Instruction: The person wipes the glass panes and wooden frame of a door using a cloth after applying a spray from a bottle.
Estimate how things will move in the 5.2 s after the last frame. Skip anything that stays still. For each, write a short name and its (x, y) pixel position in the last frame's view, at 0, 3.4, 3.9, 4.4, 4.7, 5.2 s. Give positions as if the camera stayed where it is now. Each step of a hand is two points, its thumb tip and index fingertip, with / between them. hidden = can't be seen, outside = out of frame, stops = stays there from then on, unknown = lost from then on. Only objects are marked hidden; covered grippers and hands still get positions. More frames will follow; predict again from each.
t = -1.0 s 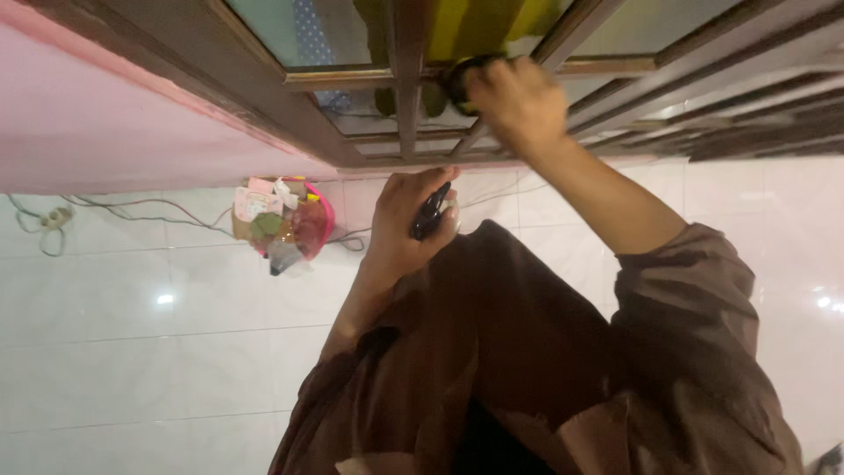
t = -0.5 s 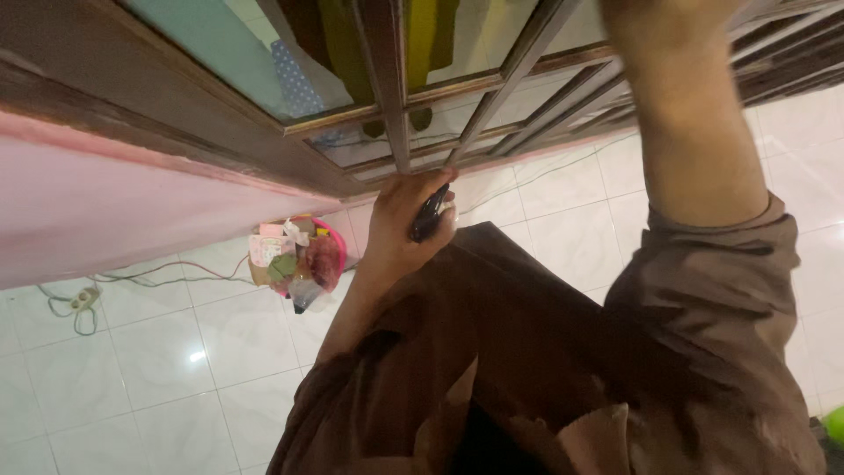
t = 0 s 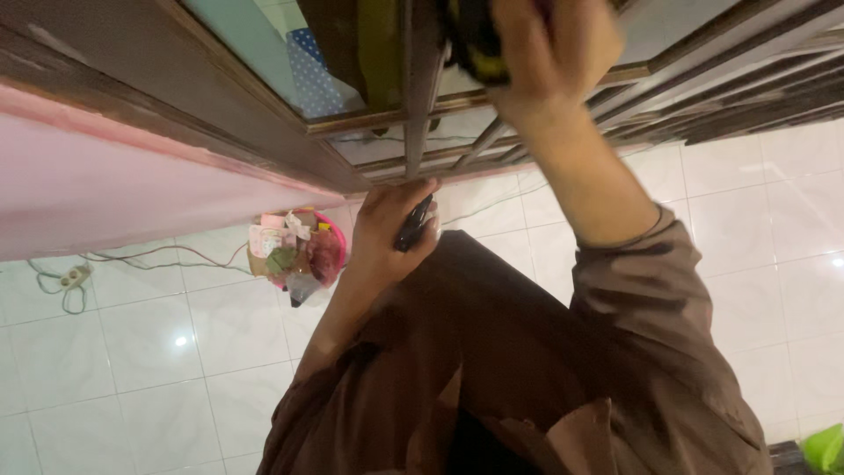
clear spray bottle with black trigger: (415, 224) (589, 166) (538, 157) (547, 164) (564, 165) (567, 165)
black and yellow cloth: (477, 37) hidden (609, 60) (585, 88) outside (637, 71)
left hand: (434, 222)/(431, 185) (607, 166)/(615, 123) (552, 158)/(555, 119) (560, 160)/(567, 119) (577, 164)/(587, 123) (581, 168)/(593, 127)

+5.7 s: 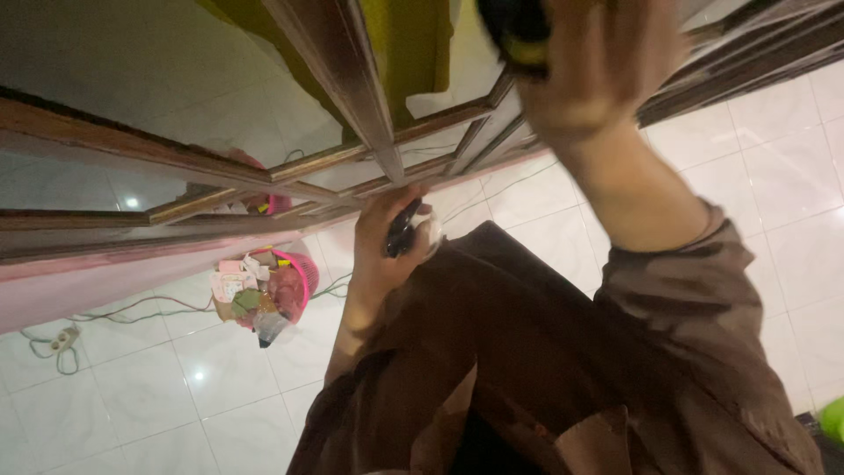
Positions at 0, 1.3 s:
clear spray bottle with black trigger: (407, 228) (338, 281)
black and yellow cloth: (514, 32) (361, 197)
left hand: (426, 224)/(420, 188) (358, 280)/(347, 240)
right hand: (515, 5)/(537, 8) (380, 191)/(370, 174)

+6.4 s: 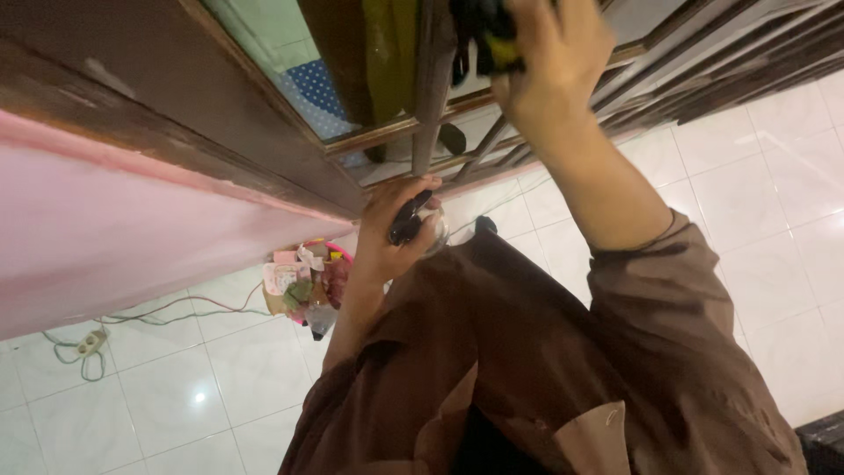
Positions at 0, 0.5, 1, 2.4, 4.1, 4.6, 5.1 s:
clear spray bottle with black trigger: (413, 220) (420, 170) (429, 180) (408, 182) (388, 192) (353, 201) (312, 227)
black and yellow cloth: (485, 34) hidden hidden (494, 15) hidden hidden (263, 101)
left hand: (435, 218)/(431, 182) (443, 181)/(438, 124) (452, 178)/(447, 123) (433, 178)/(422, 129) (416, 188)/(400, 139) (383, 195)/(362, 151) (338, 217)/(304, 180)

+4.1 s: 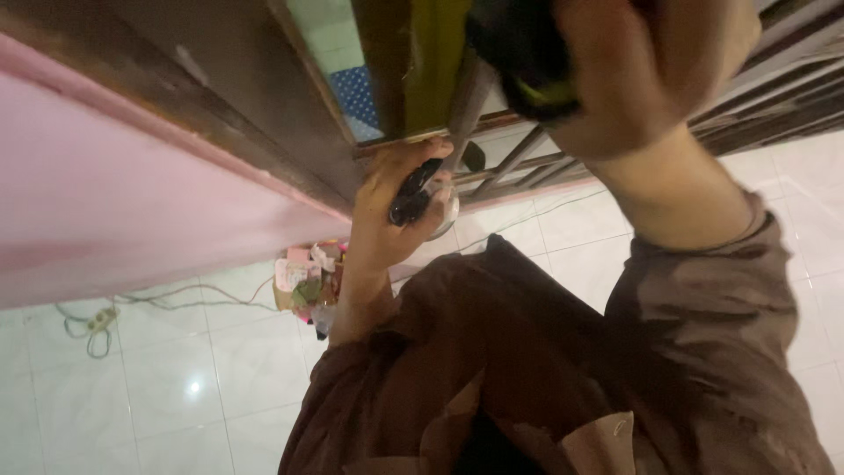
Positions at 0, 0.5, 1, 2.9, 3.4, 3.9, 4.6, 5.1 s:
clear spray bottle with black trigger: (418, 194) (384, 199) (342, 221) (382, 216) (394, 212) (439, 190) (453, 196) (466, 194)
black and yellow cloth: hidden hidden (314, 97) (429, 60) (477, 117) (524, 53) (530, 88) (534, 108)
left hand: (445, 192)/(435, 144) (412, 196)/(398, 152) (367, 214)/(339, 175) (405, 212)/(389, 168) (419, 210)/(404, 163) (462, 190)/(463, 149) (474, 194)/(480, 152) (487, 197)/(492, 154)

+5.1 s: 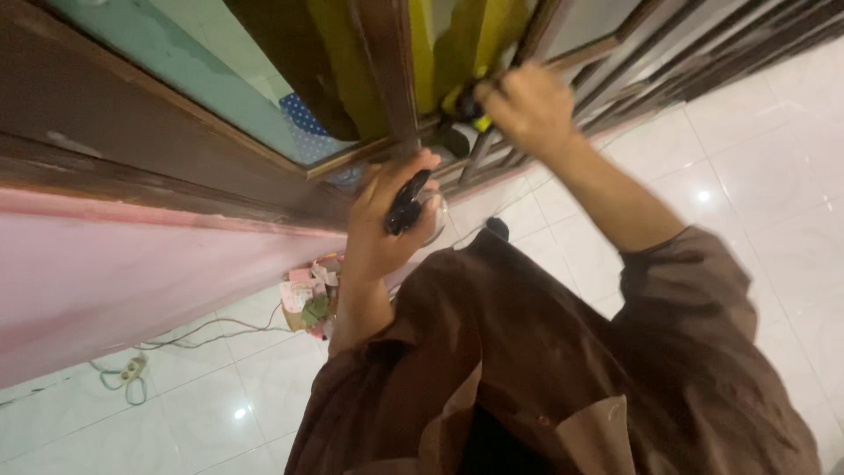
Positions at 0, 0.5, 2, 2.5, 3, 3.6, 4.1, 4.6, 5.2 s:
clear spray bottle with black trigger: (410, 205) (419, 203) (571, 135) (582, 137) (544, 155) (523, 129) (514, 120) (545, 121) (609, 123)
black and yellow cloth: (471, 103) (512, 24) hidden (608, 41) (594, 37) (576, 32) (592, 5) (578, 71) (622, 65)
left hand: (433, 202)/(426, 161) (443, 200)/(437, 159) (585, 135)/(589, 81) (597, 137)/(600, 85) (560, 151)/(560, 101) (541, 134)/(546, 82) (532, 123)/(536, 71) (563, 128)/(577, 74) (622, 133)/(647, 85)
right hand: (482, 101)/(478, 88) (549, 6)/outside unknown

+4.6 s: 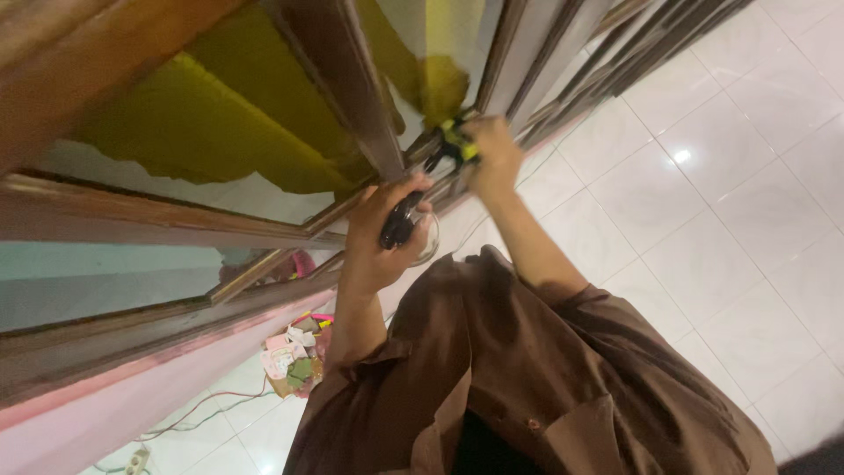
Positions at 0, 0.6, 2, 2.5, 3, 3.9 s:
clear spray bottle with black trigger: (405, 223) (470, 208) (463, 194) (444, 204) (396, 243) (317, 334)
black and yellow cloth: (456, 139) (497, 123) hidden (450, 164) (463, 151) (323, 244)
left hand: (428, 221)/(419, 179) (488, 211)/(493, 169) (483, 195)/(482, 151) (463, 208)/(458, 167) (417, 243)/(405, 205) (335, 323)/(314, 297)
right hand: (467, 146)/(464, 127) (500, 129)/(510, 108) unknown

